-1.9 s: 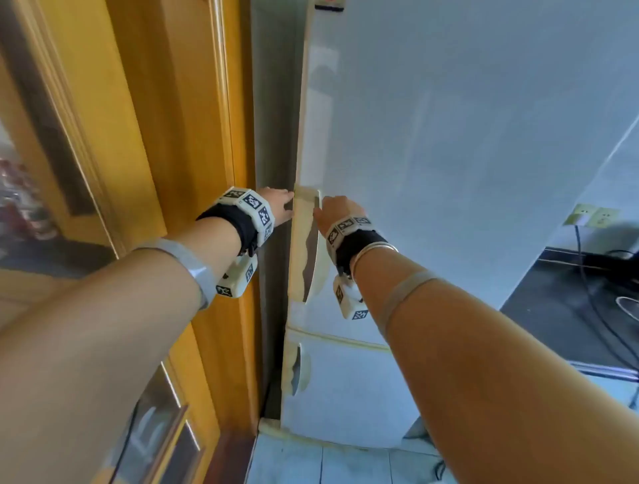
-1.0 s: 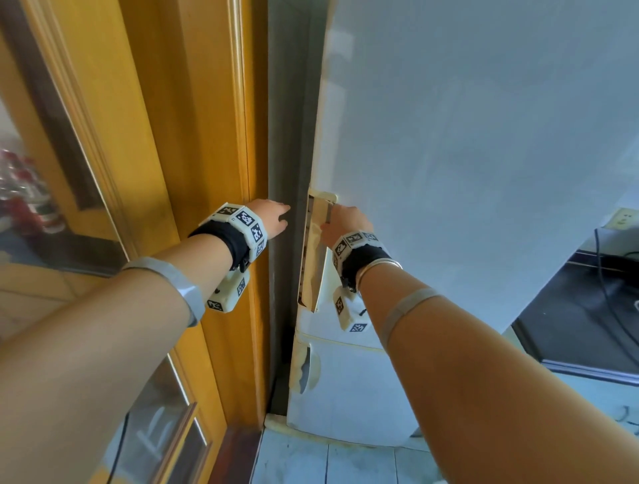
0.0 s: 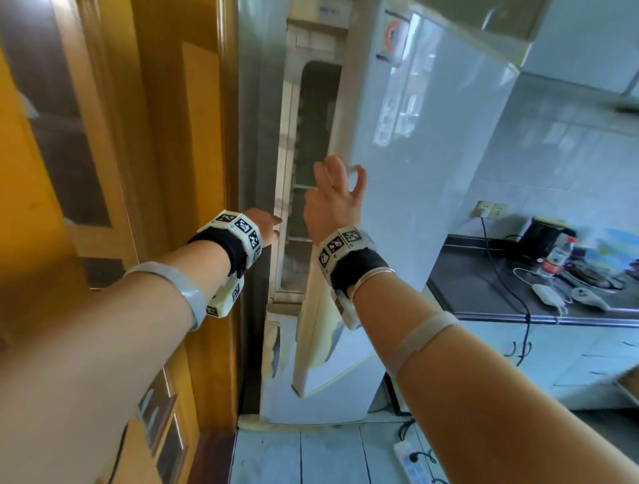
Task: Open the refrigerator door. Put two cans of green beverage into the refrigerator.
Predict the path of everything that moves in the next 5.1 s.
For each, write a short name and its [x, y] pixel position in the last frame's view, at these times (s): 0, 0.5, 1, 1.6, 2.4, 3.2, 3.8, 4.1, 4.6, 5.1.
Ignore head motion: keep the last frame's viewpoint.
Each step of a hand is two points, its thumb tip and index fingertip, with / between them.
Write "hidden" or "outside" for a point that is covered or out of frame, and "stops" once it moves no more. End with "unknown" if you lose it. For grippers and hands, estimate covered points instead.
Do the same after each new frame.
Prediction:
white upper refrigerator door: [409, 200] [455, 246] [557, 270] [592, 282] [503, 317] hidden hidden hidden hidden hidden
left hand: [275, 228]/[275, 215] [362, 240]/[358, 227] [410, 259]/[412, 241] [400, 265]/[401, 246] [251, 346]/[239, 319] unknown
right hand: [316, 219]/[316, 209] [494, 195]/[475, 135] outside [536, 285]/[568, 214] [289, 348]/[277, 316] unknown

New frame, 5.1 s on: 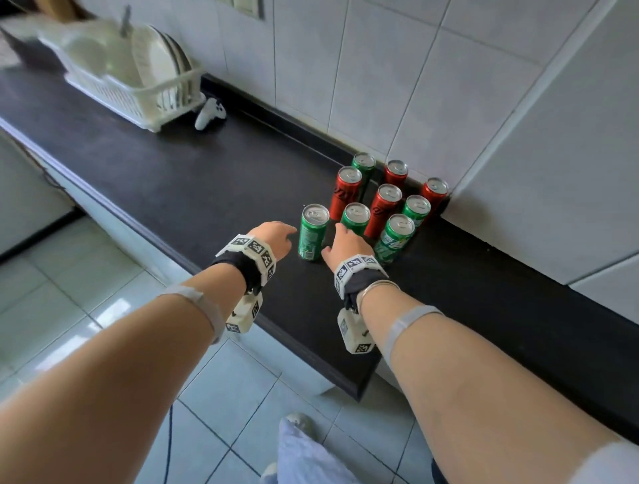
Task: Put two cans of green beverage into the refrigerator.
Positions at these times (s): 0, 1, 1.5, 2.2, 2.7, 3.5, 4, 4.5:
green soda can: [313, 233] [326, 190] [380, 233] [418, 248] [544, 392] hidden hidden hidden
green soda can: [354, 224] [354, 224] [355, 233] [383, 214] [481, 314] outside hidden hidden
left hand: [284, 236]/[295, 225] [286, 198]/[300, 183] [342, 241]/[344, 208] [386, 224]/[393, 188] [475, 340]/[508, 297] outside unknown
right hand: [327, 247]/[336, 231] [305, 181]/[337, 178] [360, 225]/[392, 229] [399, 232]/[436, 240] [522, 360]/[585, 397] unknown

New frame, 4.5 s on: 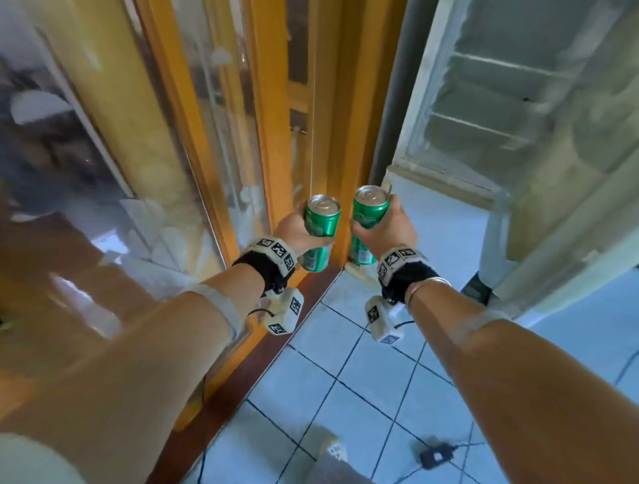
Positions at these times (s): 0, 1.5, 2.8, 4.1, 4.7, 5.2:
green soda can: [367, 225] [517, 73] [551, 28] stops
green soda can: [318, 233] [471, 103] [475, 92] [524, 35] stops
left hand: [337, 241]/[319, 207] [480, 101]/[482, 81] [484, 84]/[488, 70] [538, 25]/[533, 14] [513, 29]/[515, 17] [443, 78]/[446, 71]
right hand: [347, 221]/[376, 206] [506, 65]/[530, 60] [545, 19]/[566, 22] [561, 35]/[569, 33] [532, 39]/[538, 36] [465, 79]/[468, 76]

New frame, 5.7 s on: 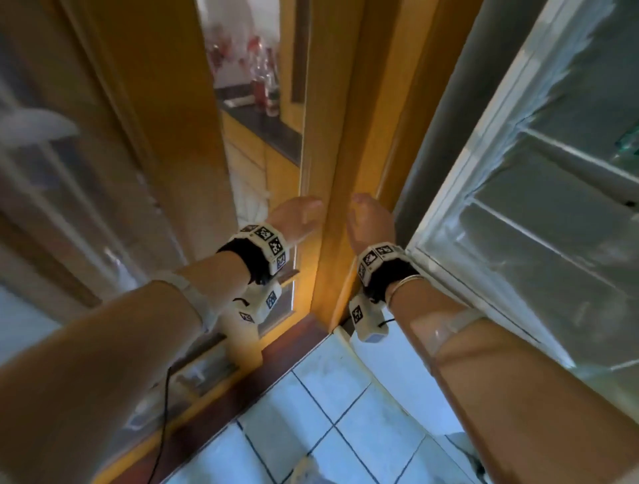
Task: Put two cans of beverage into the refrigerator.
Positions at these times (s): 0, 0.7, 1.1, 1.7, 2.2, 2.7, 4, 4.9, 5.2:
left hand: [316, 219]/[322, 199] outside outside unknown
right hand: [347, 209]/[351, 199] outside outside unknown

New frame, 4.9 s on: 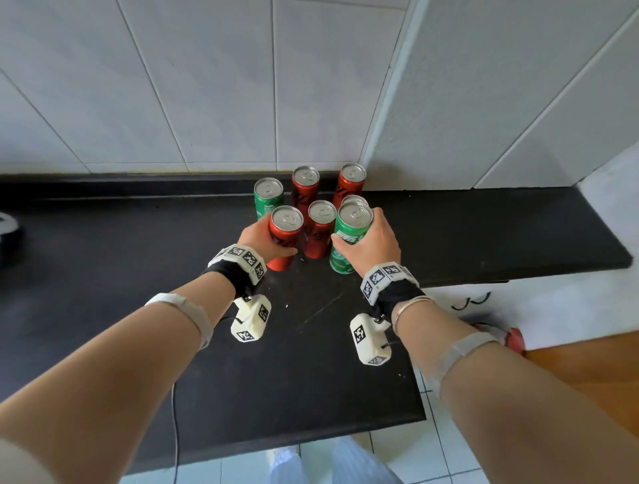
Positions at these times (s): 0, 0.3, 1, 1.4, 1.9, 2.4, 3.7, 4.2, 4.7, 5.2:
green soda can: [349, 237] [376, 243] outside outside outside hidden hidden hidden hidden hidden
red soda can: [284, 237] [315, 229] [585, 359] outside outside hidden hidden hidden hidden hidden
left hand: [296, 250]/[283, 216] [328, 245]/[316, 207] [596, 394]/[596, 337] outside outside unknown
right hand: [331, 236]/[359, 219] [359, 241]/[390, 229] outside outside unknown

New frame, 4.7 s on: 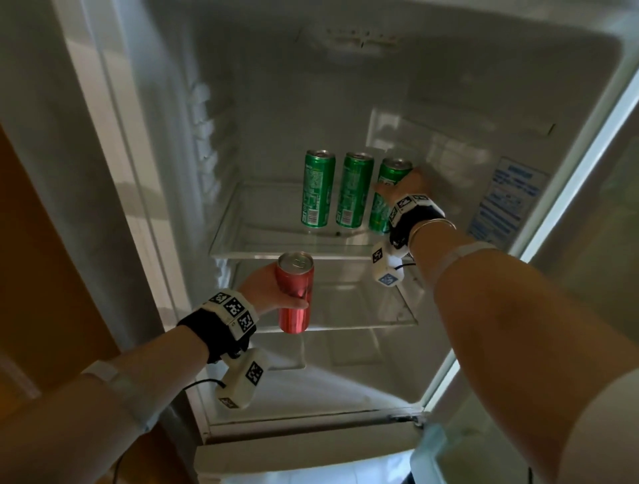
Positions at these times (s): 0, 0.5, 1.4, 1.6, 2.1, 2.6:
red soda can: [295, 292] [302, 278] [336, 203] stops
left hand: [307, 313]/[303, 279] [312, 295]/[312, 261] [351, 212]/[347, 186] [352, 213]/[348, 189] [330, 229]/[314, 203] [238, 381]/[221, 341]
right hand: [372, 182]/[396, 178] [380, 179]/[403, 183] [394, 201]/[412, 193] [392, 207]/[409, 200] [376, 230]/[387, 219] [283, 344]/[283, 326]

